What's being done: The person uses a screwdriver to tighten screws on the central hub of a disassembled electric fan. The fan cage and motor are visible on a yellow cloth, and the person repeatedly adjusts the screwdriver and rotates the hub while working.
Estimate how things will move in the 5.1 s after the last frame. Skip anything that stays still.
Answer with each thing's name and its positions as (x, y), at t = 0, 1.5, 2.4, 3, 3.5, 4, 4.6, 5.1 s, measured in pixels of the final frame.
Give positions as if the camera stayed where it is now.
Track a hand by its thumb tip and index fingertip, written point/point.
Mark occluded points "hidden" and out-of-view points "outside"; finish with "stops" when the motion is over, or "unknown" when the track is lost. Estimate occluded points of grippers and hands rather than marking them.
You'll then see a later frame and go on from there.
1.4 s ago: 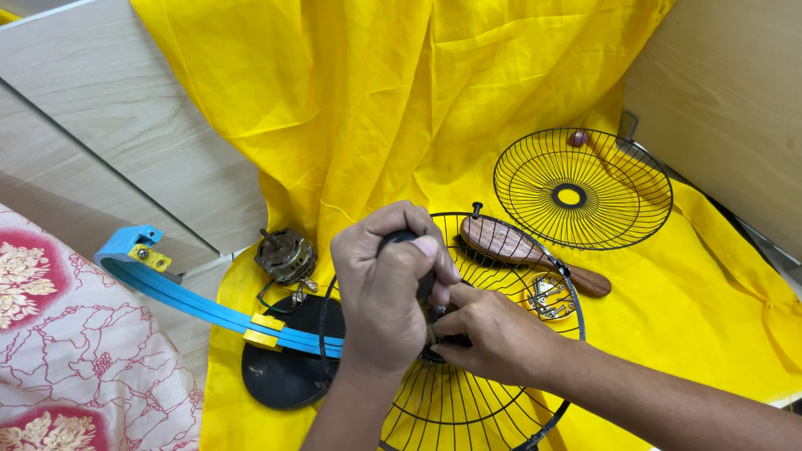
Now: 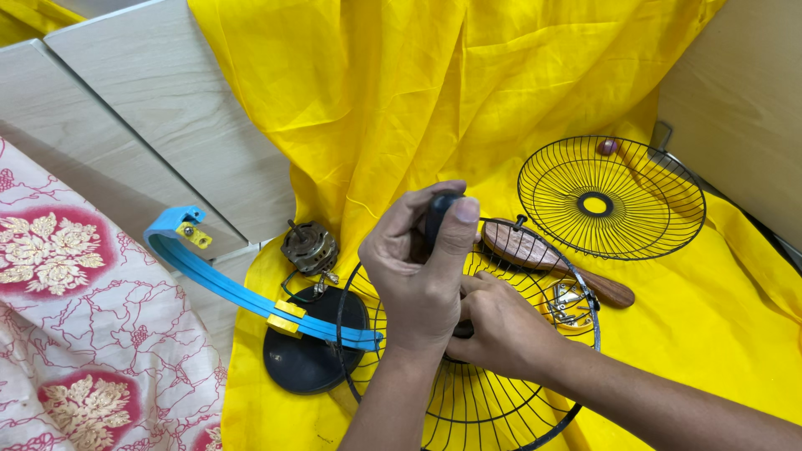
black-handled screwdriver: (439, 238) (439, 237) (431, 233) (450, 240) (458, 228) (454, 234) (462, 245) (471, 240)
black fan cage with motor hub: (466, 336) (461, 333) (463, 333) (457, 322) (458, 319) (466, 324) stops
left hand: (469, 207)/(461, 194) (424, 156)/(451, 189) (458, 189)/(447, 195) (459, 168)/(475, 217) (466, 160)/(477, 208) (459, 167)/(473, 210) (446, 177)/(471, 205) (467, 171)/(492, 211)
right hand: (443, 347)/(444, 326) (437, 342)/(446, 326) (443, 336)/(440, 299) (439, 335)/(451, 320) (437, 335)/(454, 325) (444, 333)/(448, 320) (446, 336)/(447, 315) (444, 338)/(447, 322)

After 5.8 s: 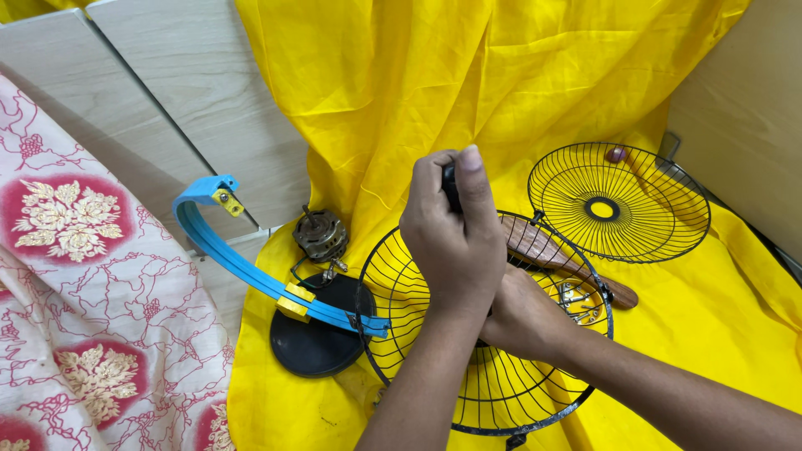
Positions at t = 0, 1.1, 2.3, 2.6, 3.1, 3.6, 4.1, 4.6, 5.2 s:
black-handled screwdriver: (454, 203) (456, 192) (446, 224) (453, 227) (396, 206) (409, 221) (473, 179) (394, 212) (383, 234)
left hand: (470, 153)/(468, 171) (494, 141)/(470, 178) (472, 195)/(451, 158) (496, 182)/(446, 194) (430, 146)/(388, 170) (420, 149)/(380, 167) (501, 109)/(460, 130) (279, 166)/(313, 201) (278, 194)/(300, 227)
right hand: (463, 319)/(466, 296) (459, 324)/(459, 297) (460, 324)/(463, 302) (463, 327)/(462, 303) (463, 322)/(459, 309) (453, 327)/(450, 297) (480, 282)/(463, 261) (528, 240)/(518, 212) (518, 244)/(511, 239)

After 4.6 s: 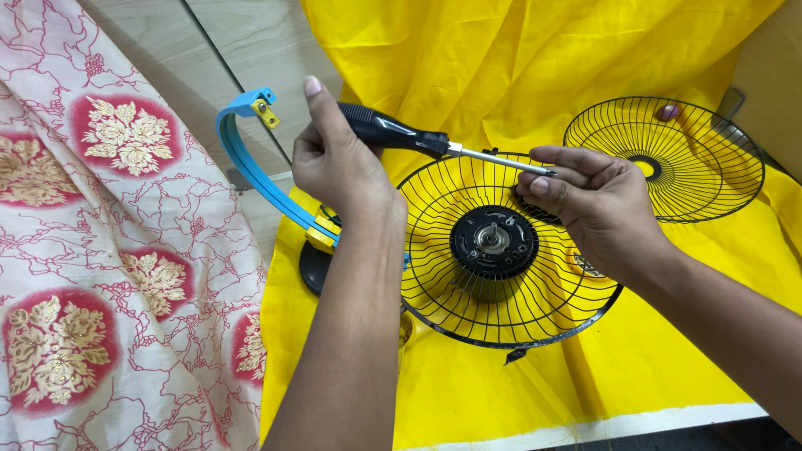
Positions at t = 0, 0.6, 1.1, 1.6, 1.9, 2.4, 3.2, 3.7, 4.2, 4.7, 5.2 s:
black-handled screwdriver: (414, 139) (402, 161) (421, 136) (415, 140) (424, 150) (428, 157) (430, 175) (413, 182) stops
left hand: (308, 82)/(338, 123) (306, 110)/(325, 148) (366, 57)/(354, 95) (379, 66)/(358, 107) (405, 79)/(378, 112) (409, 82)/(384, 120) (427, 97)/(398, 127) (397, 115)/(372, 135) (395, 113)/(370, 137) (391, 116)/(366, 140) (387, 117)/(363, 140)
right hand: (545, 178)/(539, 152) (535, 184)/(530, 180) (515, 199)/(517, 209) (524, 213)/(519, 204) (525, 232)/(515, 209) (527, 233)/(521, 210) (489, 241)/(473, 214) (482, 264)/(490, 218) (480, 268)/(497, 197) (474, 271)/(478, 208) (477, 270)/(479, 207)

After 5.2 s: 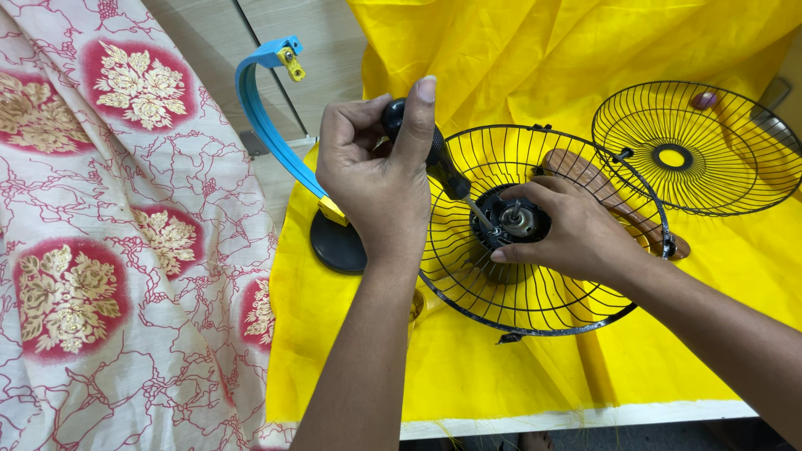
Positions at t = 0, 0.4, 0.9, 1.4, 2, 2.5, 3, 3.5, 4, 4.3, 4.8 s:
black-handled screwdriver: (440, 163) (436, 167) (459, 165) (454, 153) (449, 137) (457, 153) (456, 155) (460, 162) (462, 159) (463, 156) (462, 151)
black fan cage with motor hub: (518, 223) (518, 226) (513, 228) (509, 229) (514, 228) (515, 231) (514, 232) (512, 236) stops
left hand: (424, 92)/(395, 116) (447, 100)/(411, 117) (433, 117)/(474, 115) (485, 106)/(447, 99) (479, 81)/(474, 99) (421, 104)/(468, 86) (433, 96)/(451, 87) (456, 96)/(449, 100) (462, 101)/(474, 147) (449, 90)/(468, 131) (427, 97)/(471, 107)
right hand: (498, 262)/(504, 197) (488, 243)/(492, 221) (486, 232)/(489, 221) (488, 234)/(486, 223) (488, 231)/(488, 218) (475, 283)/(489, 219) (472, 285)/(471, 212) (469, 287)/(467, 213) (466, 287)/(473, 220) (469, 289)/(479, 231) (468, 289)/(470, 225)

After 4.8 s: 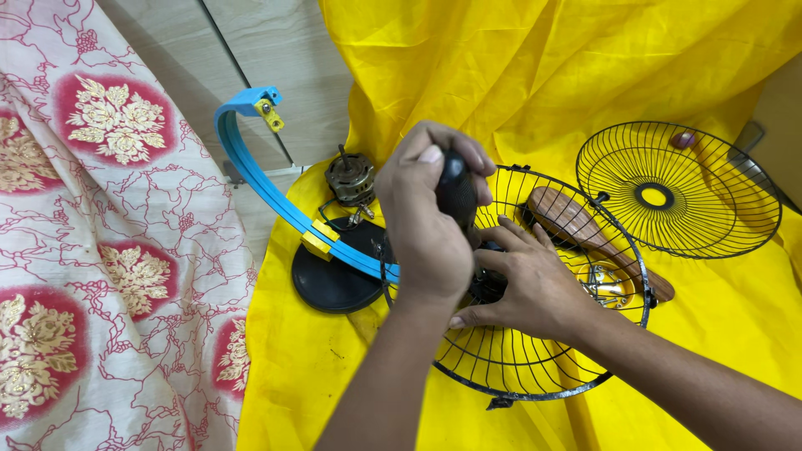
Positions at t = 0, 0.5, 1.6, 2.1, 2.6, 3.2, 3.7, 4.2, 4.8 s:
black-handled screwdriver: (460, 200) (447, 202) (444, 203) (448, 219) (457, 201) (459, 218) (459, 216) (469, 196) (441, 195)
left hand: (426, 146)/(470, 156) (431, 132)/(446, 177) (425, 146)/(444, 187) (416, 141)/(440, 158) (440, 137)/(492, 141) (428, 141)/(450, 168) (432, 184)/(460, 154) (467, 168)/(484, 135) (466, 146)/(408, 157)

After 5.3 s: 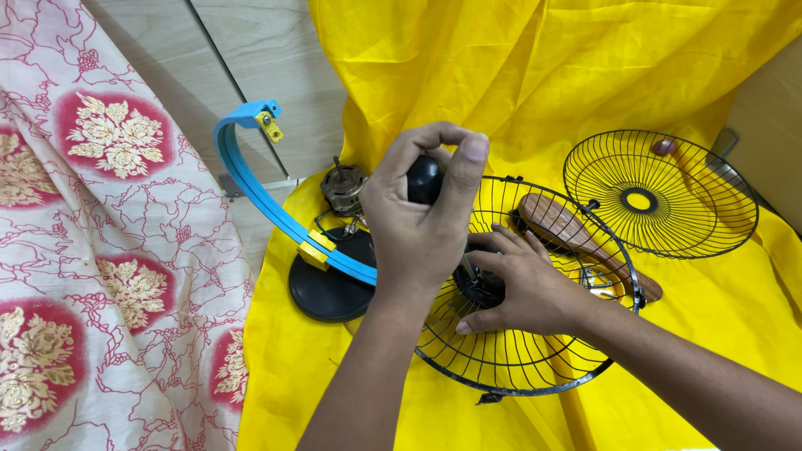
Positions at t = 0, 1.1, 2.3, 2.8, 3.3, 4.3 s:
black-handled screwdriver: (432, 200) (439, 198) (453, 204) (444, 190) (433, 184) (455, 201)
left hand: (478, 141)/(468, 142) (471, 141)/(415, 175) (431, 166)/(462, 146) (475, 134)/(439, 120) (472, 131)/(447, 125) (491, 181)/(455, 160)

